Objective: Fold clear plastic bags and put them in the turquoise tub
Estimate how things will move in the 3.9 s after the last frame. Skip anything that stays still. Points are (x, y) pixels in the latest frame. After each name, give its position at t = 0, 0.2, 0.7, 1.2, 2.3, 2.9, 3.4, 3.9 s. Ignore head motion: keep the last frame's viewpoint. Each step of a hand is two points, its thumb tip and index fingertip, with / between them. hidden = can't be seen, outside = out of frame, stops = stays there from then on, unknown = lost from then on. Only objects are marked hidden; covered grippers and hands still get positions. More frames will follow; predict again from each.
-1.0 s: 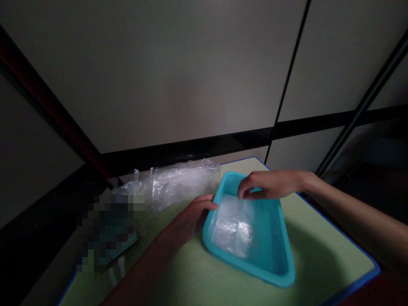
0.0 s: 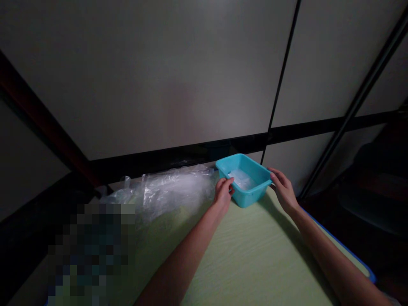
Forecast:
clear plastic glove-shaped bag: hidden hidden (182, 195) (184, 193) (195, 242) (191, 256) (194, 266) (193, 251)
right hand: (271, 174)/(269, 170) (277, 173)/(282, 167) (186, 202)/(187, 201) (170, 196)/(173, 190) (204, 218)/(210, 223) (205, 235)/(205, 208) (224, 250)/(219, 245) (210, 231)/(211, 225)

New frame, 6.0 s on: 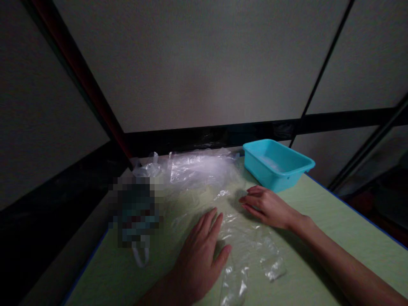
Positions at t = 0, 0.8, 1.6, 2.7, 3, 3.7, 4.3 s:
clear plastic glove-shaped bag: (242, 242) (237, 255) (240, 253) (239, 249) (233, 243) (225, 241) (252, 253)
left hand: (223, 244)/(223, 217) (219, 244)/(212, 212) (218, 248)/(210, 211) (228, 258)/(221, 222) (221, 250)/(220, 216) (252, 299)/outside (202, 213)/(196, 218)
right hand: (244, 207)/(241, 208) (224, 227)/(223, 200) unknown

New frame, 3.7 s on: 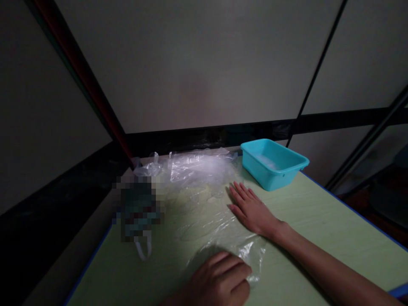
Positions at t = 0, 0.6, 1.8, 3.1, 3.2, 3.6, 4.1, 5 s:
clear plastic glove-shaped bag: (223, 236) (247, 243) (224, 233) (229, 230) (231, 230) (232, 241) (226, 246) (234, 236)
left hand: (248, 288)/(246, 300) (200, 207)/(195, 212) (195, 202)/(192, 202) (216, 234)/(213, 212) (216, 235)/(213, 208) outside unknown

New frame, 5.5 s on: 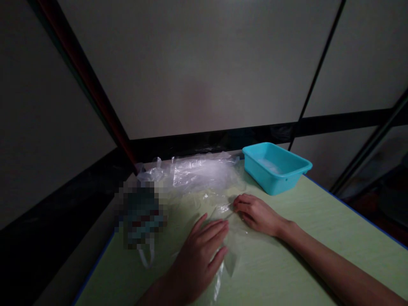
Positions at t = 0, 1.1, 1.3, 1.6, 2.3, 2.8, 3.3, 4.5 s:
clear plastic glove-shaped bag: (222, 234) (216, 243) (219, 239) (237, 251) (231, 269) (235, 262) (230, 265) (238, 267)
left hand: (223, 248)/(235, 229) (202, 226)/(214, 215) (225, 254)/(240, 244) (243, 282)/(257, 275) (219, 245)/(216, 216) (215, 242)/(214, 213) (209, 227)/(211, 214) (219, 249)/(224, 238)
right hand: (242, 213)/(235, 216) (235, 240)/(234, 243) (233, 227)/(227, 229) (229, 234)/(216, 221) (224, 254)/(214, 215) (248, 232)/(238, 202) (243, 263)/(223, 234) (246, 227)/(238, 226)

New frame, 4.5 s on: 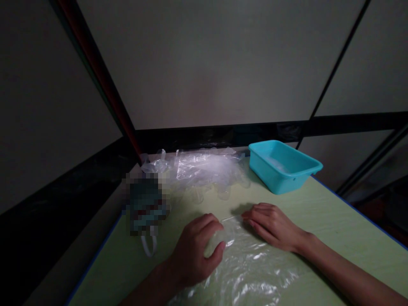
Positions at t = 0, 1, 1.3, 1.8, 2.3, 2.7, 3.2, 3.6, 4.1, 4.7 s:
clear plastic glove-shaped bag: (239, 262) (244, 260) (243, 260) (235, 248) (230, 249) (233, 251) (233, 247) stops
left hand: (221, 243)/(226, 233) (234, 277)/(235, 226) (220, 238)/(222, 205) (213, 227)/(216, 205) (211, 226)/(219, 220) (225, 236)/(230, 239) (223, 232)/(226, 223) (225, 240)/(229, 237) (229, 242)/(228, 243) (213, 230)/(218, 229)
right hand: (249, 223)/(240, 222) (262, 244)/(250, 205) (262, 240)/(246, 210) (256, 228)/(245, 207) (258, 285)/(246, 263) (246, 275)/(246, 278) (238, 259)/(238, 257) (245, 261)/(246, 261) (254, 294)/(255, 291) (262, 232)/(251, 230)

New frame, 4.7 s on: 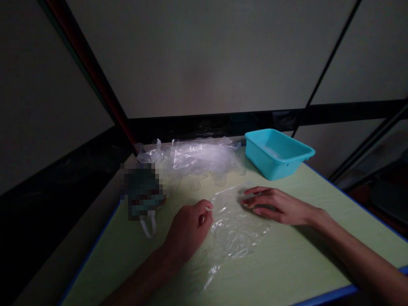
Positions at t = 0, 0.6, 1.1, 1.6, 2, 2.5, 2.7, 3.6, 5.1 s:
clear plastic glove-shaped bag: (231, 228) (226, 241) (227, 237) (236, 240) (232, 240) (236, 235) (236, 234) (230, 231) (232, 236)
left hand: (209, 214)/(214, 213) (204, 209)/(209, 200) (260, 297)/(266, 252) (251, 298)/(271, 289) (199, 205)/(204, 194) (237, 265)/(252, 248) (240, 270)/(256, 253) (251, 284)/(266, 266) (205, 206)/(228, 206)
right hand: (255, 214)/(245, 213) (258, 257)/(239, 257) (257, 200)/(253, 210) (244, 205)/(233, 203) (247, 193)/(240, 193) (248, 193)/(237, 188) (248, 191)/(238, 185) (212, 177)/(208, 184) (243, 205)/(252, 224)

